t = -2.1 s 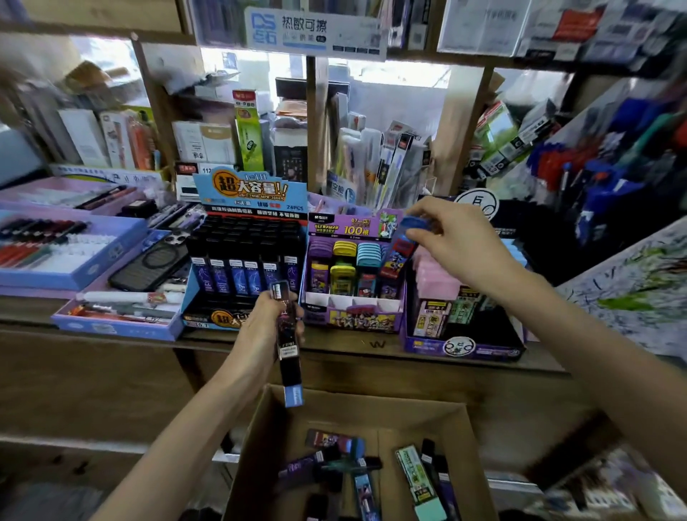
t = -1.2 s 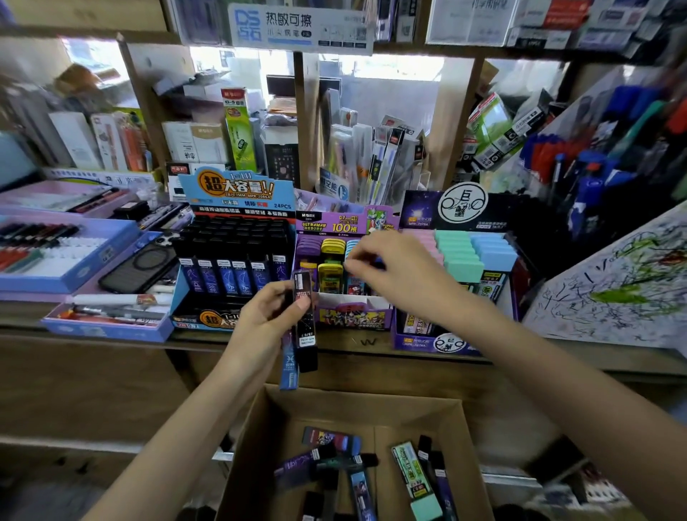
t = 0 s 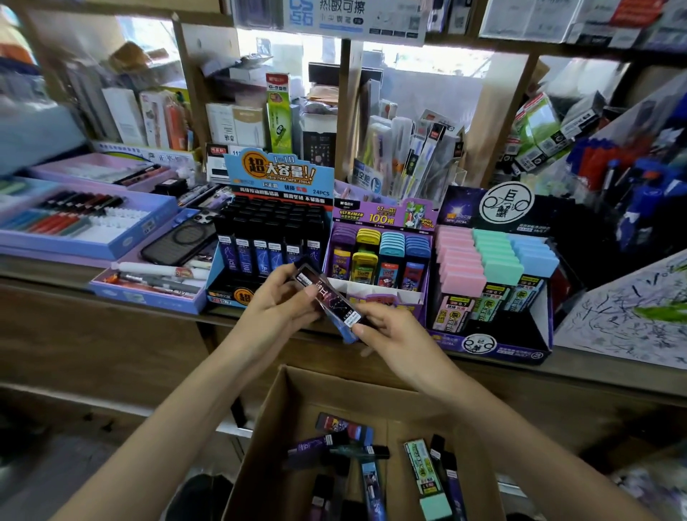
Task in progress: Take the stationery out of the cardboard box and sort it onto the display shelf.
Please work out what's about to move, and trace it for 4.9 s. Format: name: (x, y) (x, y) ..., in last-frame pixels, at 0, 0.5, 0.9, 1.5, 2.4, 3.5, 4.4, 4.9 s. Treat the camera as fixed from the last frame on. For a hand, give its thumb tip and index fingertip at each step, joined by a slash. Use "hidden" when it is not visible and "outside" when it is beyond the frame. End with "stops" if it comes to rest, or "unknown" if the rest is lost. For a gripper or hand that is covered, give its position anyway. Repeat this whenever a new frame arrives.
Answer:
black and red lead tube: (331, 300) (340, 265) (319, 245) (314, 261) hidden hidden (311, 257) (311, 257)
light blue lead tube: (341, 324) (309, 336) (256, 305) (247, 313) (236, 238) (234, 258) stops
left hand: (316, 289)/(316, 273) (312, 319)/(311, 285) (258, 301)/(260, 275) (247, 304)/(249, 283) (214, 294)/(201, 267) (204, 314)/(201, 294) (323, 473)/(312, 438) (311, 473)/(303, 446)
right hand: (350, 326)/(338, 302) (371, 252)/(368, 247) (319, 216)/(320, 203) (308, 240)/(311, 223) (227, 201)/(231, 198) (230, 240)/(247, 242) (364, 515)/(381, 500) (363, 503)/(377, 487)

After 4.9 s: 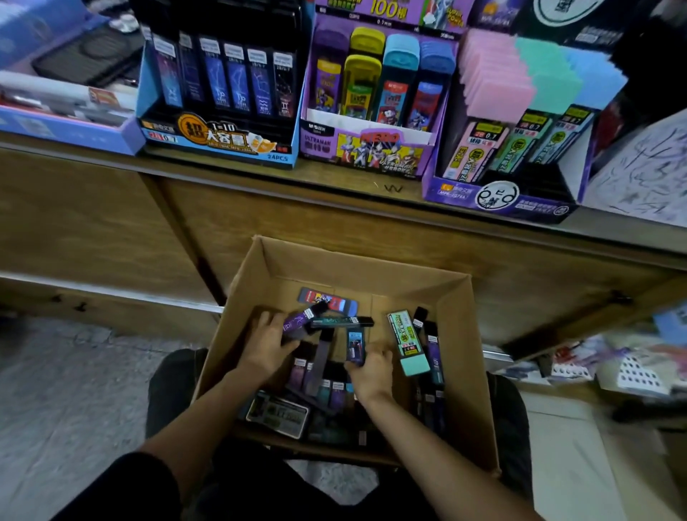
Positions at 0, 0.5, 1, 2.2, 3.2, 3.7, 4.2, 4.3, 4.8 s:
purple lead tube: (304, 317) (291, 313) (325, 278) (262, 149) (106, 114) (114, 110) (123, 93) (133, 88) (244, 161)
teal-capped cartoon lead case: (355, 345) (356, 340) (332, 315) (252, 214) (117, 185) (126, 182) (135, 169) (140, 166) (314, 115)
blue constellation lead tube: hidden (363, 385) (365, 353) (280, 204) (178, 47) (173, 52) (179, 67) stops
left hand: (295, 339)/(286, 317) (283, 329)/(281, 326) (339, 304)/(335, 298) (263, 228)/(275, 205) (103, 176)/(132, 173) (111, 171)/(139, 167) (117, 153)/(145, 150) (128, 149)/(156, 145) (239, 156)/(258, 164)
right hand: (347, 363)/(360, 350) (347, 351)/(354, 352) (326, 333)/(326, 319) (283, 185)/(298, 176) outside outside (117, 31)/(154, 81) (117, 75)/(132, 91) (338, 55)/(341, 45)

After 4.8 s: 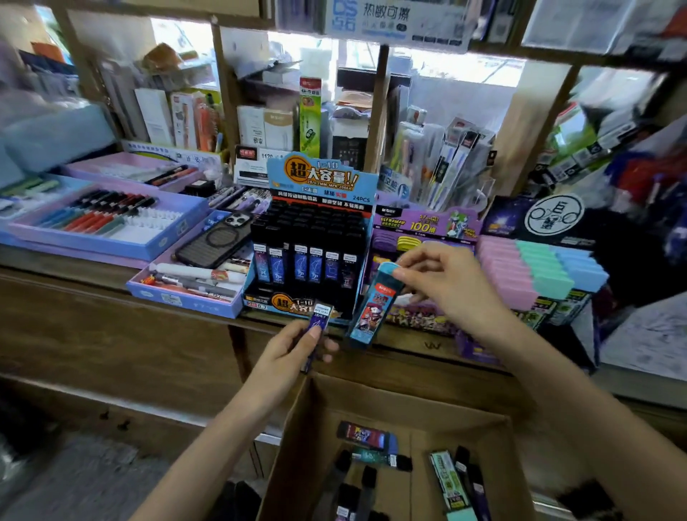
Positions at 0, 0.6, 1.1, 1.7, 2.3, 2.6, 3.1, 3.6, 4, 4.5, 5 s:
purple lead tube: (316, 328) (358, 315) (368, 317) (358, 287) (296, 260) (294, 266) stops
teal-capped cartoon lead case: (375, 306) (458, 261) (427, 281) stops
dark green lead tube: (381, 459) (381, 459) (381, 459) (381, 459) (381, 459) (381, 459) (381, 459) (381, 459) (381, 459) (382, 466) (405, 484)
blue-capped cartoon lead case: (367, 436) (367, 436) (367, 436) (367, 436) (367, 436) (367, 436) (367, 436) (367, 436) (363, 435) (378, 457) (402, 456)
dark blue lead tube with gray back: (366, 492) (366, 492) (366, 492) (366, 492) (366, 492) (366, 492) (366, 492) (366, 492) (366, 492) (356, 475) (352, 430)
blue lead tube with gray back: (334, 480) (334, 480) (334, 480) (334, 480) (334, 480) (334, 480) (334, 480) (334, 480) (334, 480) (337, 455) (341, 427)
left hand: (317, 330)/(329, 335) (360, 318)/(371, 327) (370, 320)/(384, 325) (344, 307)/(349, 294) (262, 310)/(254, 295) (263, 309)/(256, 294) (310, 404)/(311, 390) (349, 495)/(334, 459) outside/(328, 475) (349, 501)/(330, 478) (353, 453)/(351, 439)
right hand: (392, 272)/(396, 270) (465, 233)/(467, 230) (426, 262)/(440, 252) (374, 254)/(375, 254) (295, 230)/(292, 221) (291, 242)/(302, 250) (353, 375)/(345, 354) (394, 464)/(389, 433) (374, 463)/(374, 421) (376, 481)/(381, 473) (402, 478)/(404, 481)

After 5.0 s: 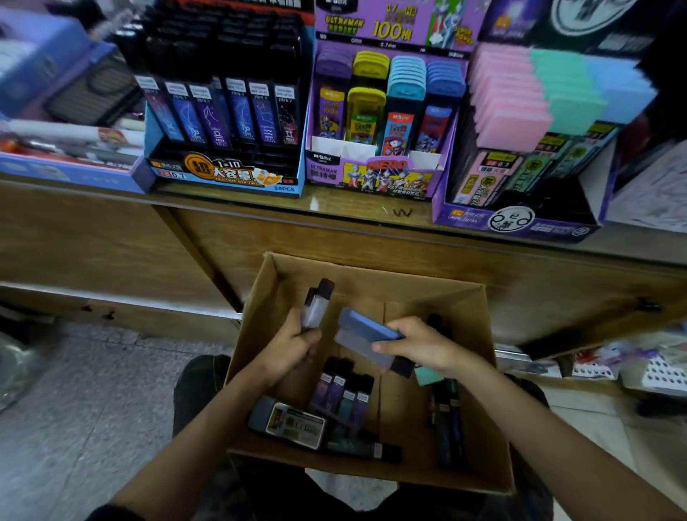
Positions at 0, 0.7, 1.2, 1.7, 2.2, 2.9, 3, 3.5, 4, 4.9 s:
dark green lead tube: (371, 352) (379, 336) (378, 269) (355, 195) (232, 83) (235, 119) stops
blue-capped cartoon lead case: (370, 328) (369, 304) (331, 266) (250, 207) (172, 210) (165, 213) (168, 209) (262, 203) (407, 116) (441, 111)
dark blue lead tube with gray back: (316, 308) (360, 295) (305, 265) (205, 201) (109, 211) (96, 211) (98, 207) (203, 202) (302, 173) (342, 178)
blue lead tube with gray back: (308, 306) (303, 307) (297, 307) (229, 259) (164, 270) (155, 273) (154, 275) (228, 252) (304, 230) (330, 230)
left hand: (321, 328)/(319, 316) (366, 326)/(360, 322) (334, 297)/(336, 281) (257, 238)/(259, 217) (177, 239)/(187, 232) (174, 241)/(181, 234) (176, 238)/(183, 228) (285, 250)/(257, 205) (330, 185)/(341, 191) (355, 195)/(368, 201)
right hand: (370, 346)/(373, 348) (380, 319)/(377, 308) (391, 250)/(388, 241) (366, 116)/(303, 141) (222, 23)/(218, 5) (215, 73)/(251, 104) (216, 70)/(266, 115) (250, 152)/(265, 163) (418, 80)/(440, 60) (426, 98)/(453, 67)

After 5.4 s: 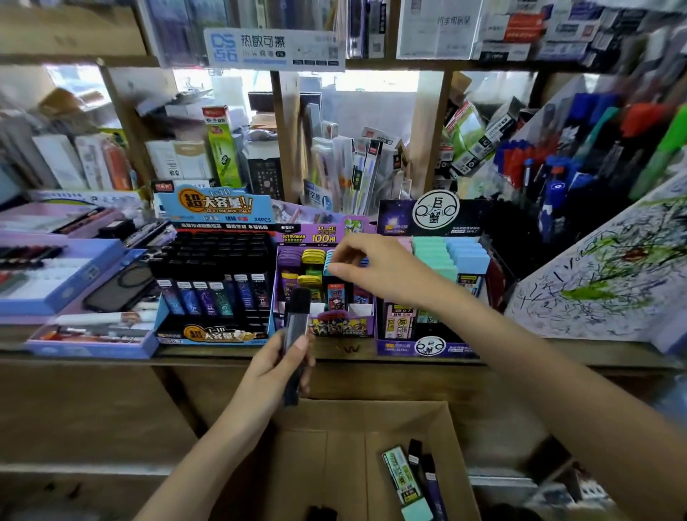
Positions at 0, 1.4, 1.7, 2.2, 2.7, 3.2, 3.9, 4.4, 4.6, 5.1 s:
dark blue lead tube with gray back: (295, 331) (235, 280) (235, 285) (241, 288) (241, 296) stops
blue lead tube with gray back: (292, 367) (189, 383) (188, 384) (186, 385) (197, 374) (254, 286) (254, 289) (250, 294) (257, 296) (259, 297)
left hand: (308, 339)/(315, 345) (198, 354)/(200, 369) (187, 356)/(201, 370) (188, 357)/(198, 373) (196, 343)/(208, 360) (235, 325)/(222, 299) (219, 337)/(215, 319) (219, 337)/(215, 320) (219, 336)/(215, 319) (247, 428)/(251, 408)
right hand: (325, 266)/(333, 264) (225, 257)/(226, 249) (225, 266)/(227, 257) (234, 265)/(236, 255) (229, 280)/(256, 292) (261, 244)/(257, 239) (254, 256)/(252, 246) (244, 263)/(242, 253) (255, 266)/(256, 258) (290, 371)/(284, 359)

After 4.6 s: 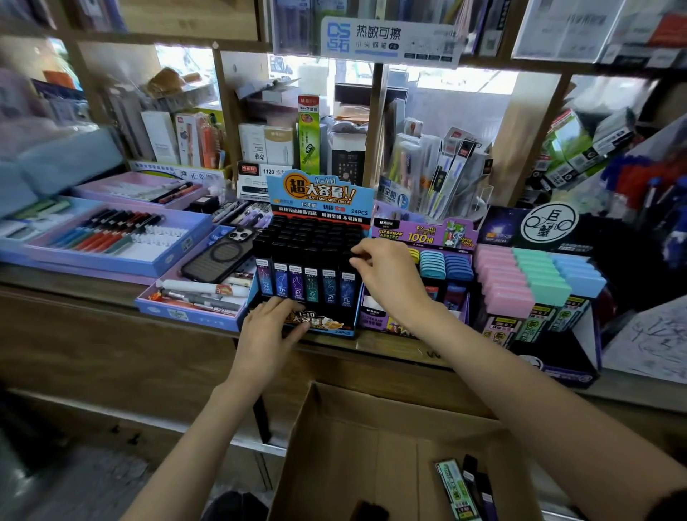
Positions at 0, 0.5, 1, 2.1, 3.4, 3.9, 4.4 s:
mint green lead case: (456, 492) (456, 492) (461, 504) (406, 515) (448, 459) (450, 463) (453, 450)
gray lead tube with black cap: hidden hidden hidden (424, 503) (445, 512) (428, 463) (448, 478)
bunch of dark lead tubes: hidden outside outside outside (421, 515) (398, 487) (385, 442)
left hand: (306, 321)/(302, 303) (329, 415)/(333, 397) outside/(369, 488) outside (446, 498)/(425, 484) (404, 448)/(399, 440) (395, 400)/(391, 401)
right hand: (351, 257)/(350, 249) (384, 368)/(376, 354) (464, 506)/(468, 481) outside (438, 478)/(436, 462) (452, 481)/(453, 461) (468, 446)/(458, 434)

